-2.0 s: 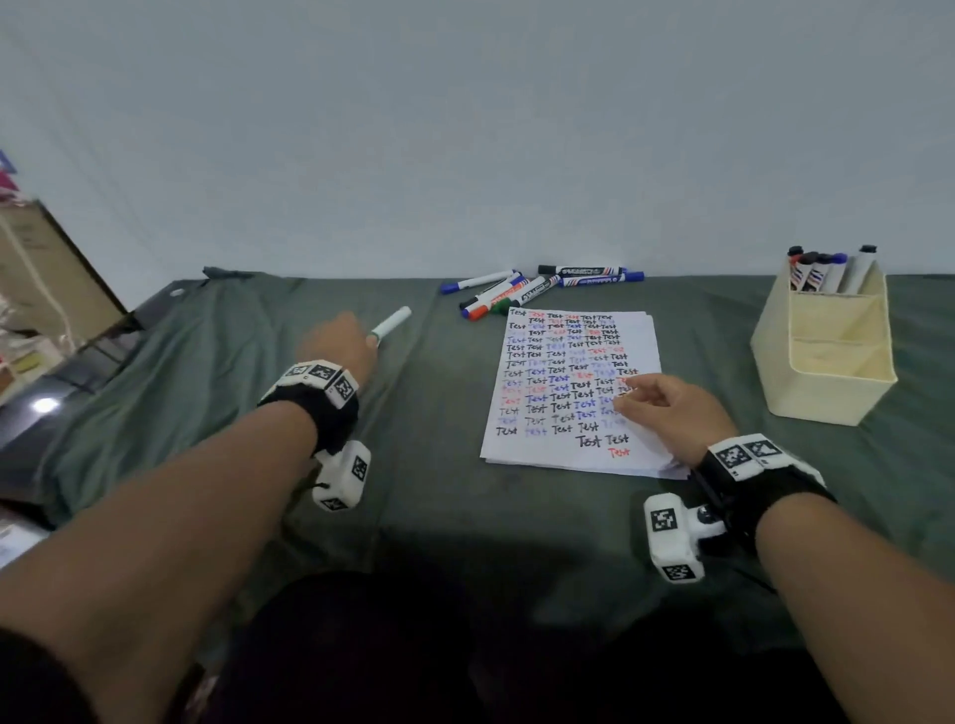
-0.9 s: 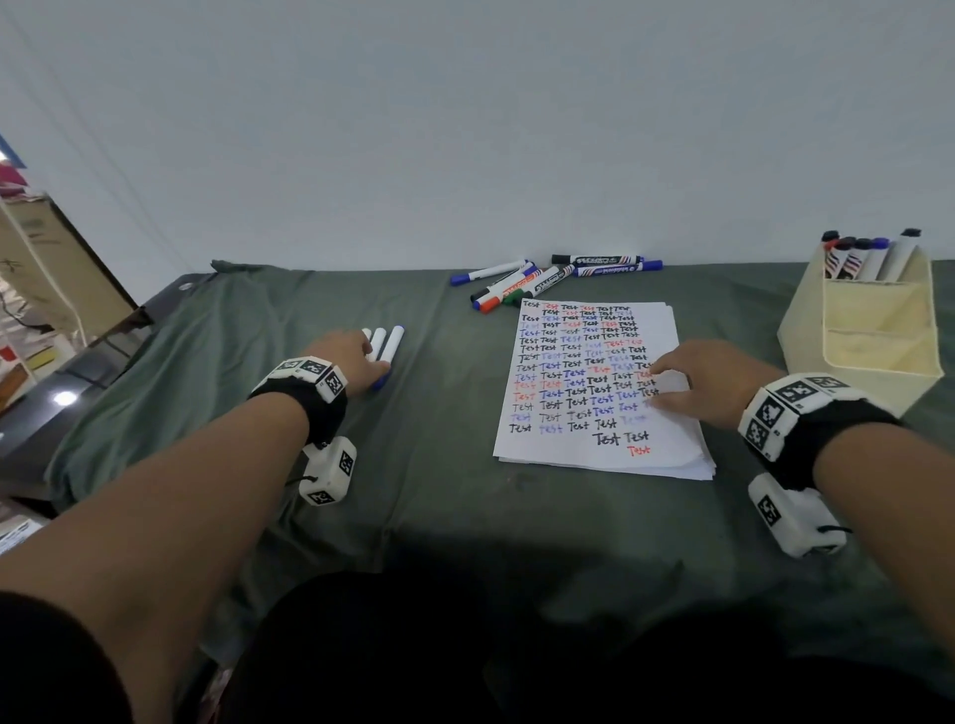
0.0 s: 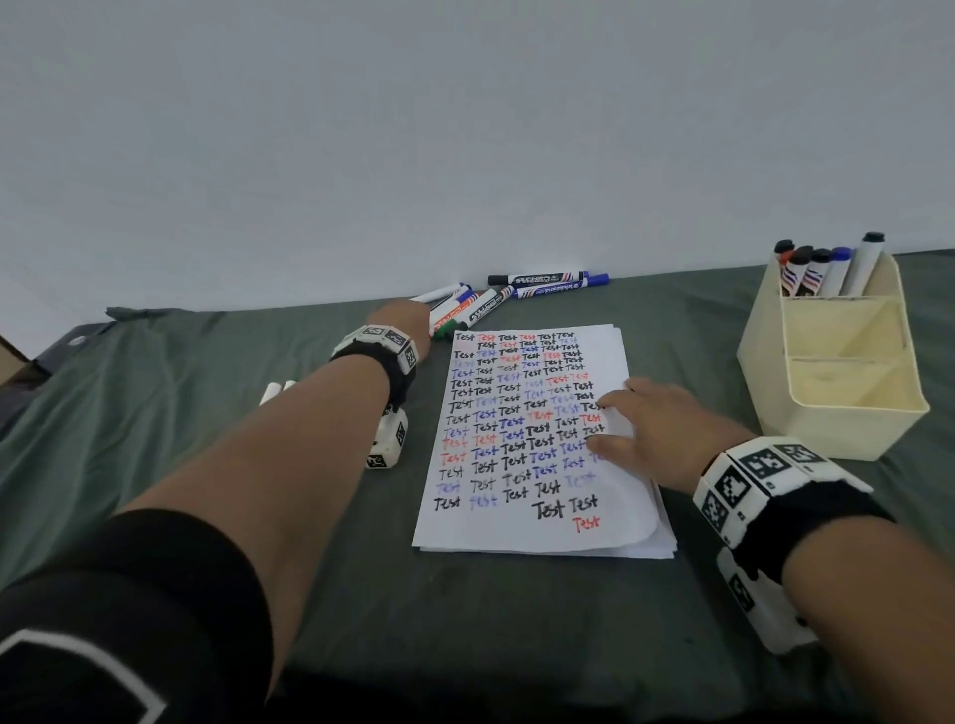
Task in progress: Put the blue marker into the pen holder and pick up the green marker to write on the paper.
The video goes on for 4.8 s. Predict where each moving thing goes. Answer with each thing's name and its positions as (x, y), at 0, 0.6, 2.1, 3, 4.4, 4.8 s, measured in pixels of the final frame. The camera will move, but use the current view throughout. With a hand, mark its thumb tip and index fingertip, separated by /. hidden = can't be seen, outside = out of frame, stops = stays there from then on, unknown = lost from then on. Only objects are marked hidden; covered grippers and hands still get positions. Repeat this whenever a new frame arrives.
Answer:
red marker: (452, 311) (503, 323) (579, 384) (635, 350) (671, 412) (678, 410)
left hand: (422, 331)/(415, 334) (453, 341)/(454, 342) (376, 423)/(393, 399) (547, 532)/(532, 429) stops
right hand: (585, 435)/(597, 398) (601, 412)/(615, 321) (595, 404)/(618, 411) (615, 369)/(601, 367) (620, 438)/(638, 439) (625, 436)/(646, 435)

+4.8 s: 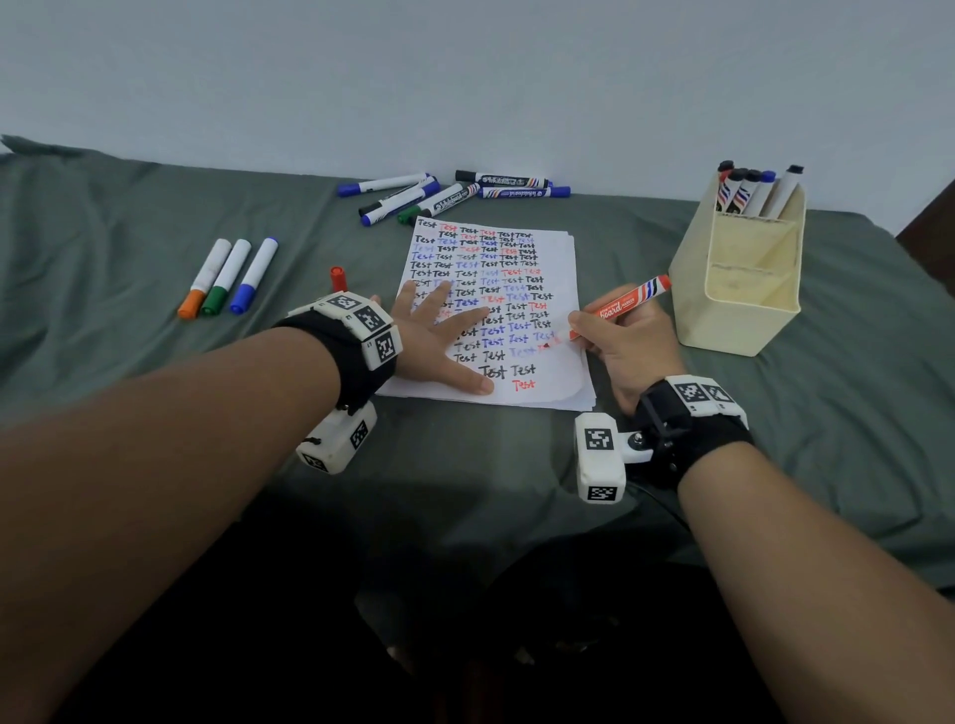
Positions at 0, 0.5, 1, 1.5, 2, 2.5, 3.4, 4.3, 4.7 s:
red marker: (613, 307) (617, 309) (621, 308) (627, 305) (604, 304) (584, 306) (586, 307) (271, 235) (224, 265)
red marker cap: (339, 278) (339, 278) (339, 278) (339, 278) (404, 276) (475, 275) (520, 286) (290, 285) (196, 285)
left hand: (495, 391)/(487, 312) (493, 390)/(485, 311) (492, 391)/(485, 311) (491, 386)/(480, 302) (353, 291)/(362, 277) (458, 271)/(460, 272) (501, 283)/(508, 286) (249, 244)/(236, 260) (201, 275)/(189, 292)
right hand: (568, 314)/(585, 317) (572, 319)/(590, 319) (576, 317)/(593, 315) (579, 304)/(595, 308) (593, 301)/(585, 297) (581, 306)/(584, 300) (580, 307)/(585, 300) (549, 315)/(552, 317) (526, 328)/(536, 325)

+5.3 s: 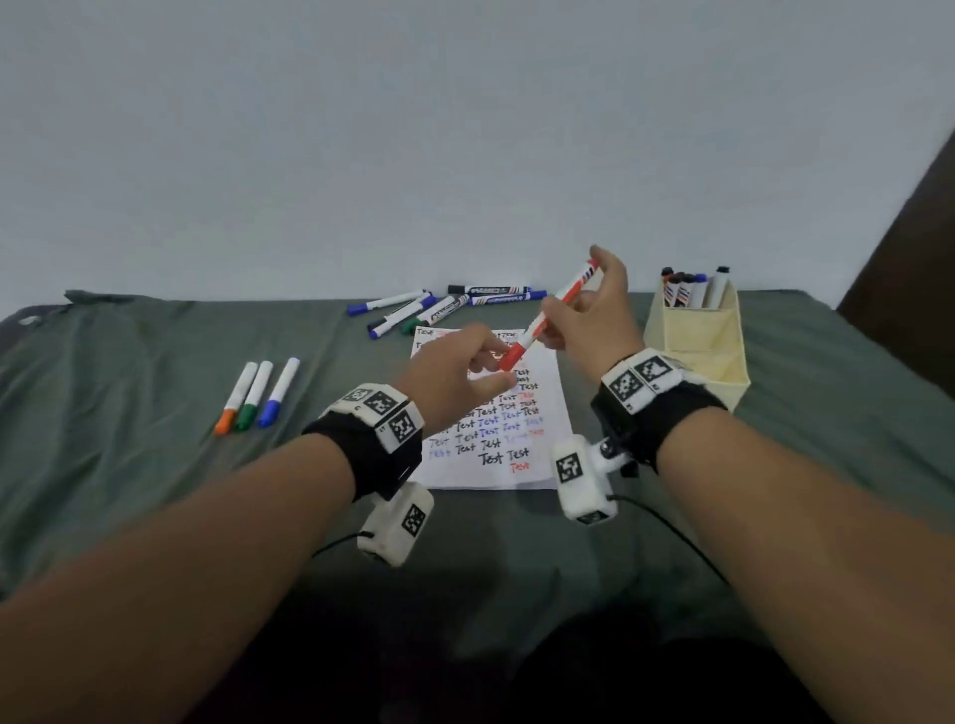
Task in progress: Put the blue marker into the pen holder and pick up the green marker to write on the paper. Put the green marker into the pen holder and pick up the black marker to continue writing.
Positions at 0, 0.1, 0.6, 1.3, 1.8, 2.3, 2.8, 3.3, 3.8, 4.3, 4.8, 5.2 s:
red marker: (548, 315) (596, 295) (734, 250) (694, 334) (687, 349) stops
red marker cap: (510, 358) (563, 342) (714, 303) hidden hidden hidden hidden hidden hidden hidden hidden hidden
black marker: (488, 290) (488, 290) (488, 290) (488, 290) (488, 290) (488, 290) (488, 290) (488, 290) (499, 293) (492, 337) (505, 334) (529, 360)
black marker cap: (457, 290) (457, 290) (457, 290) (457, 290) (457, 290) (457, 290) (457, 290) hidden hidden hidden hidden (338, 413)
left hand: (513, 376)/(505, 353) (517, 403)/(500, 356) (490, 440)/(460, 388) (492, 443)/(460, 390) (492, 442)/(460, 390) (491, 387)/(452, 376) (451, 315)/(438, 301) (479, 298)/(471, 289) (479, 295)/(481, 292) (481, 347)/(498, 330) (359, 383)/(367, 358) (341, 426)/(351, 399)
right hand: (552, 299)/(595, 248) (595, 284)/(625, 226) (733, 241)/(754, 176) (684, 335)/(691, 300) (530, 375)/(534, 317) (535, 408)/(552, 365) (534, 377)/(551, 340) (526, 383)/(547, 348) (529, 368)/(548, 300) (520, 354)/(503, 347) (516, 358)/(496, 324) (524, 367)/(507, 335)

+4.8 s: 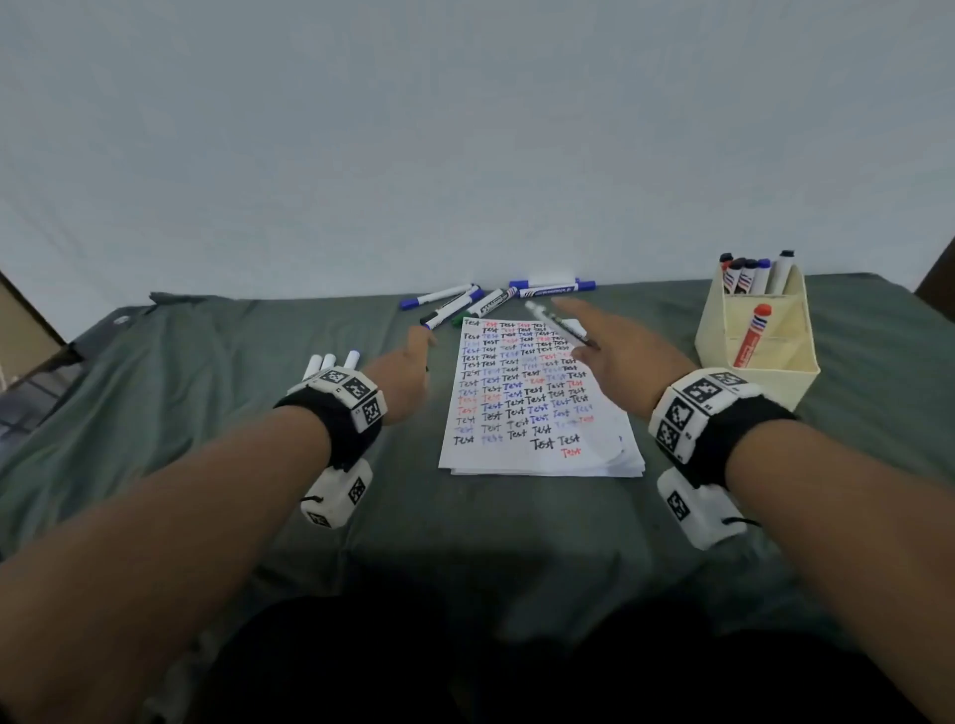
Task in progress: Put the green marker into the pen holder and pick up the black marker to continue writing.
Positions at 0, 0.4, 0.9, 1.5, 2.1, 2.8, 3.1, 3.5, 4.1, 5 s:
black marker: (561, 324) (586, 349) (634, 363) (638, 384) (638, 386) (640, 388) (644, 387) (648, 387) (653, 386) (624, 390)
black marker cap: hidden (400, 401) (399, 404) (399, 404) (399, 404) (399, 404) (399, 404) (399, 404) (399, 404) (432, 398)
left hand: (419, 373)/(426, 349) (402, 414)/(410, 388) (514, 438)/(500, 387) (540, 472)/(522, 407) (543, 472)/(523, 408) (541, 471)/(523, 407) (543, 472)/(523, 407) (543, 473)/(523, 408) (541, 473)/(523, 407) (428, 390)/(425, 395)
right hand: (574, 347)/(553, 314) (582, 356)/(565, 325) (642, 347)/(628, 355) (604, 398)/(618, 392) (603, 399)/(616, 395) (607, 402)/(620, 397) (612, 401)/(625, 395) (614, 400)/(626, 394) (619, 398)/(631, 393) (614, 391)/(613, 380)

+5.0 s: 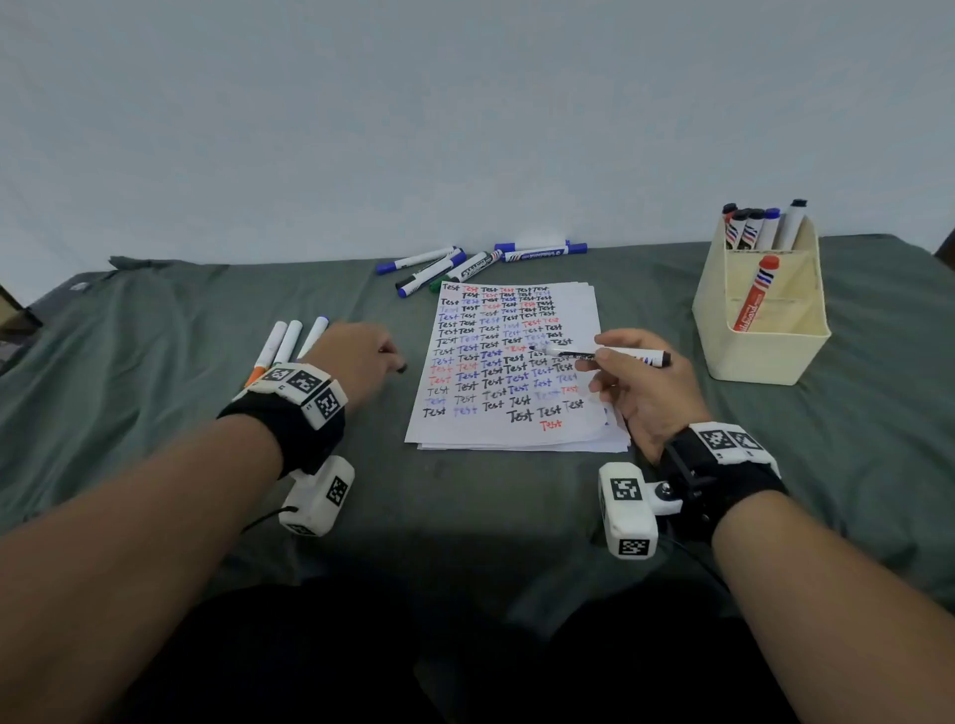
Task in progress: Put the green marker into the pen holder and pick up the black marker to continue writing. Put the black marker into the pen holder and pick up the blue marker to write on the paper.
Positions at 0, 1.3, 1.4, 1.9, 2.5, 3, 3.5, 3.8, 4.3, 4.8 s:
black marker: (609, 355) (601, 357) (602, 354) (700, 179) (819, 168) (788, 225) stops
black marker cap: (400, 366) (542, 353) (543, 348) (640, 236) (788, 223) hidden hidden hidden hidden hidden
left hand: (396, 357)/(393, 363) (549, 434)/(502, 362) (550, 435)/(501, 362) (555, 436)/(506, 362) (556, 434)/(506, 359) (555, 435)/(507, 361) (554, 435)/(505, 360) (552, 438)/(504, 361) (535, 408)/(512, 364) (497, 296)/(477, 285)
right hand: (599, 357)/(598, 345) (597, 357)/(604, 354) (597, 358)/(603, 352) (700, 182)/(765, 88) (836, 156)/(846, 88) (812, 213)/(794, 186) (574, 283)/(589, 232) (556, 377)/(573, 318) (581, 442)/(571, 334) (579, 449)/(572, 334)

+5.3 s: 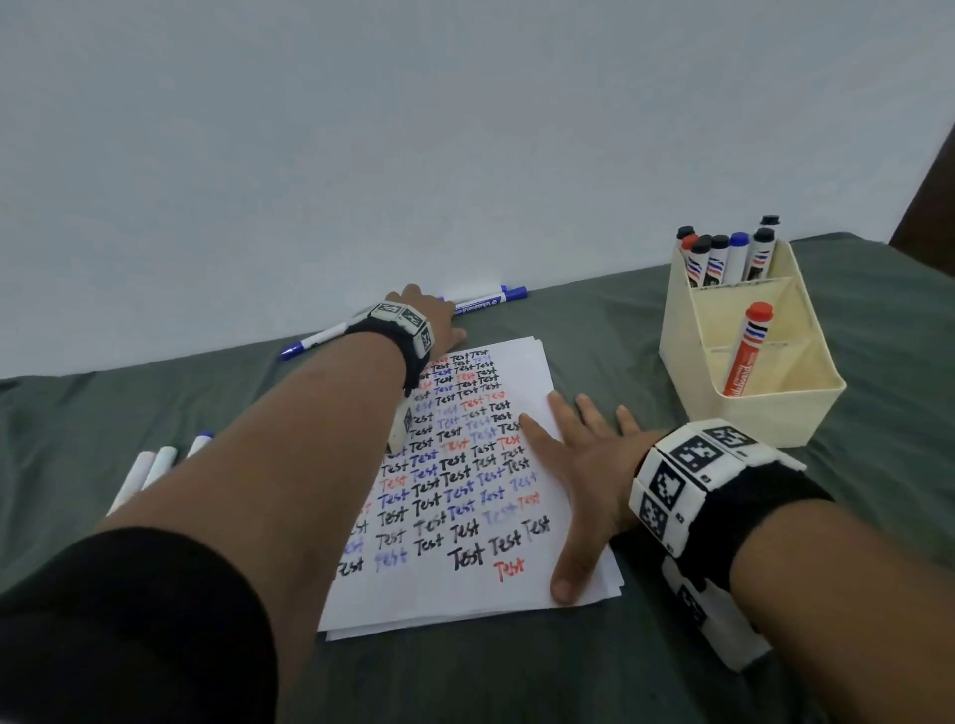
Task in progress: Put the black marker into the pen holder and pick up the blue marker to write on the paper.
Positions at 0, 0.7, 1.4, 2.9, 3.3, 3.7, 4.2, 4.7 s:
blue marker with printed label: (483, 303) (478, 334) (528, 397) (499, 400) (517, 383) (534, 364) (628, 421) (594, 447)
paper sheet covered in "Test" writing: (464, 476) (464, 476) (464, 476) (464, 476) (464, 476) (441, 471) (444, 478) (454, 475)
left hand: (462, 328)/(442, 322) (447, 352)/(434, 355) (514, 446)/(496, 361) (277, 495)/(298, 451) (452, 553)/(431, 474) (498, 575)/(441, 467) (505, 582)/(470, 472) (495, 584)/(476, 473)
right hand: (560, 587)/(524, 411) (552, 586)/(505, 411) (514, 409)/(514, 408) (517, 415)/(504, 393) (521, 397)/(491, 388) (512, 383)/(503, 372) (622, 381)/(620, 413) (592, 401)/(591, 439)

